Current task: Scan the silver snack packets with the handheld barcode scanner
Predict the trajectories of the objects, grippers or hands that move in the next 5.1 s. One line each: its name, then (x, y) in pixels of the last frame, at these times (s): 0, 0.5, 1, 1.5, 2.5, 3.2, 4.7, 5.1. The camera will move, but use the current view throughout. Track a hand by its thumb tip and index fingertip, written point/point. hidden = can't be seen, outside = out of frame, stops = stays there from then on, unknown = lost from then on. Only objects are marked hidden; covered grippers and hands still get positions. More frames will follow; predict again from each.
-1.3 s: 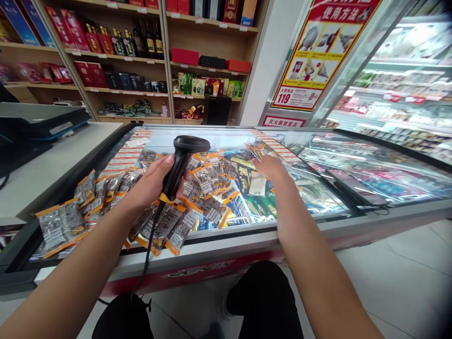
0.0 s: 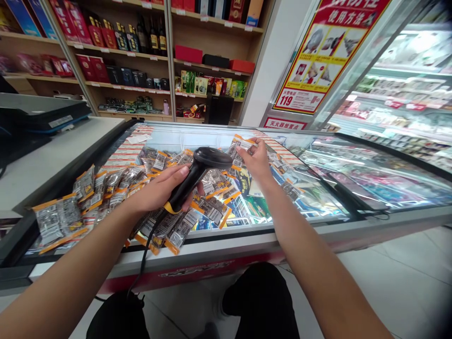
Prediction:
black handheld barcode scanner: (198, 169) (197, 169) (195, 169) (197, 167) stops
silver snack packet with orange edges: (240, 150) (229, 155) hidden hidden hidden hidden hidden hidden
silver snack packet with orange edges: hidden hidden (257, 153) (257, 153) (243, 149) (238, 162) hidden hidden
left hand: (191, 167)/(204, 186) (190, 167)/(201, 191) (188, 166)/(199, 189) (189, 166)/(199, 188) (188, 164)/(202, 184) (187, 162)/(194, 180) (186, 163)/(193, 181) (184, 162)/(197, 186)
right hand: (237, 147)/(247, 141) (227, 155)/(235, 151) (252, 158)/(259, 157) (245, 165)/(257, 158) (248, 142)/(253, 147) (229, 157)/(233, 160) (247, 162)/(251, 162) (249, 145)/(259, 150)

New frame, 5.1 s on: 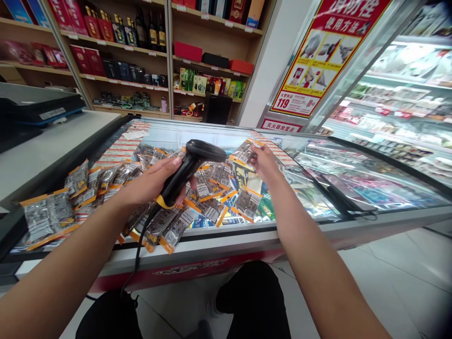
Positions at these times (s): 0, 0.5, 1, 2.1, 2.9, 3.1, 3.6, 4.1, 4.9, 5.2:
black handheld barcode scanner: (192, 162) (195, 166) (190, 162) (193, 164) (181, 152) (181, 151) (179, 151) (182, 153) stops
silver snack packet with orange edges: (245, 153) (236, 152) (227, 166) hidden hidden hidden hidden hidden hidden hidden
silver snack packet with orange edges: hidden hidden hidden (249, 157) (225, 145) (224, 146) (238, 166) (238, 166) hidden hidden
silver snack packet with orange edges: hidden hidden hidden hidden hidden hidden hidden (258, 158) (229, 147) (230, 158)
left hand: (182, 158)/(194, 183) (185, 163)/(193, 190) (182, 157)/(191, 183) (187, 161)/(196, 183) (175, 147)/(186, 177) (172, 146)/(186, 171) (171, 146)/(185, 168) (174, 148)/(187, 172) stops
right hand: (246, 144)/(256, 149) (235, 146)/(240, 148) (233, 152)/(231, 156) (243, 160)/(251, 151) (215, 154)/(227, 126) (215, 153)/(231, 126) (253, 156)/(258, 158) (249, 166)/(252, 157) (224, 157)/(228, 145) (226, 159)/(232, 150)

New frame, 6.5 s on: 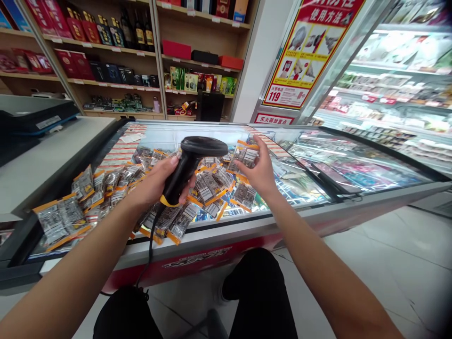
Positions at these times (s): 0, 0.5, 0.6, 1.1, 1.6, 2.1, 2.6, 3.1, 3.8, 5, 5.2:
black handheld barcode scanner: (189, 162) (203, 179) (201, 177) (195, 168) (205, 166) (248, 177) (268, 178) (263, 180) stops
silver snack packet with orange edges: (244, 157) (241, 153) (242, 153) (238, 164) (240, 170) hidden hidden hidden hidden hidden hidden
pile of silver snack packets: (157, 188) (157, 188) (157, 188) (157, 188) (157, 188) (157, 188) (157, 188) (166, 195) (154, 186) (140, 181) (133, 181)
left hand: (183, 157)/(194, 177) (197, 175)/(198, 194) (197, 173)/(199, 190) (188, 164)/(196, 182) (204, 173)/(206, 162) (235, 210)/(231, 179) (185, 219)/(194, 205) (118, 214)/(86, 188) (142, 198)/(122, 175) (182, 215)/(185, 195) (165, 212)/(171, 193)
right hand: (235, 159)/(249, 136) (233, 151)/(245, 144) (233, 151)/(244, 144) (240, 156)/(245, 154) (251, 197)/(245, 187) (252, 181)/(243, 176) (264, 187)/(271, 177) (232, 185)/(240, 162) (167, 177)/(181, 155) (175, 151)/(181, 143) (163, 151)/(172, 143)

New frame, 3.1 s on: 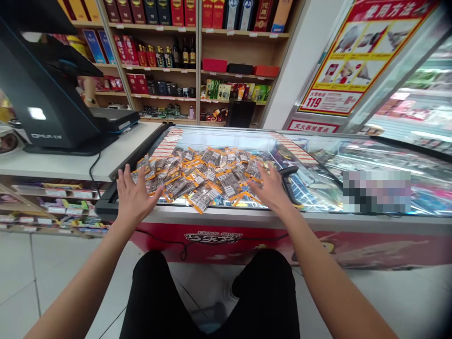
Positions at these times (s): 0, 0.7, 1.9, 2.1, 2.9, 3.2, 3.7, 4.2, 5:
pile of silver snack packets: (196, 176) (188, 172) (179, 167) (175, 167) (168, 165) stops
left hand: (163, 186)/(147, 166) (178, 181)/(166, 163) (204, 197)/(208, 183) (192, 193)/(198, 180) (172, 191)/(177, 179) (150, 173)/(153, 175) (136, 155)/(153, 183) (176, 184)/(169, 161) (169, 193)/(166, 195)
right hand: (247, 179)/(258, 163) (197, 168)/(209, 153) (204, 149)/(210, 144) (195, 149)/(202, 144) (210, 144)/(209, 143) (205, 159)/(207, 160) (232, 152)/(223, 178) (196, 182)/(201, 161) (252, 180)/(265, 173)

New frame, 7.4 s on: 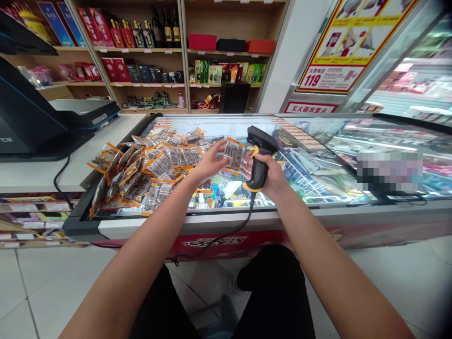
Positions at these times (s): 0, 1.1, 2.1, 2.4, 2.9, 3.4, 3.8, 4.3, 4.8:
black handheld barcode scanner: (261, 154) (298, 138) (276, 135) (276, 138) (272, 143) (272, 144) (275, 143) (275, 140) (260, 145)
silver snack packet with orange edges: (235, 155) (281, 142) hidden hidden hidden hidden hidden hidden hidden
silver snack packet with orange edges: hidden (204, 182) (236, 158) (239, 157) (239, 153) stops
left hand: (232, 158)/(228, 141) (209, 183)/(214, 181) (235, 161)/(235, 156) (235, 166)/(241, 158) (242, 170)/(243, 161) (241, 170)/(239, 161) (241, 171)/(239, 160) (241, 170)/(240, 160) (229, 164)/(227, 162)
right hand: (251, 156)/(248, 156) (287, 136)/(286, 138) (264, 135)/(264, 140) (267, 137)/(266, 146) (264, 139)/(262, 151) (265, 140)/(264, 152) (268, 138)/(267, 151) (272, 136)/(269, 150) (258, 136)/(252, 146)

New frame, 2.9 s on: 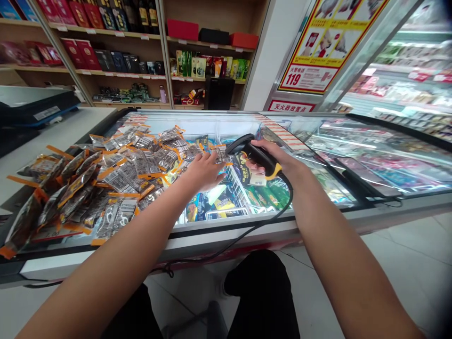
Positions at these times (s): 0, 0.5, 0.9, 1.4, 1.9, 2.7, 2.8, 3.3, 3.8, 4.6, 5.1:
black handheld barcode scanner: (254, 152) (256, 153) (259, 151) (260, 149) (242, 152) (251, 159) (251, 159) (251, 160) (257, 157) (251, 147) (253, 156)
silver snack packet with orange edges: hidden hidden hidden hidden hidden hidden hidden hidden hidden (198, 155) (220, 165)
left hand: (224, 175)/(225, 164) (223, 175)/(221, 164) (223, 176)/(222, 163) (223, 175)/(222, 162) (209, 169)/(207, 166) (210, 171)/(215, 165) (209, 170)/(215, 164) (210, 171)/(211, 161) (209, 171)/(211, 161) (207, 164)/(204, 157) (219, 171)/(213, 157)
right hand: (247, 141)/(245, 154) (248, 141)/(247, 155) (252, 139)/(251, 153) (255, 138)/(252, 153) (240, 136)/(234, 147) (245, 150)/(241, 166) (243, 150)/(241, 167) (244, 150)/(241, 168) (250, 147)/(246, 165) (249, 136)/(243, 146) (247, 146)/(244, 164)

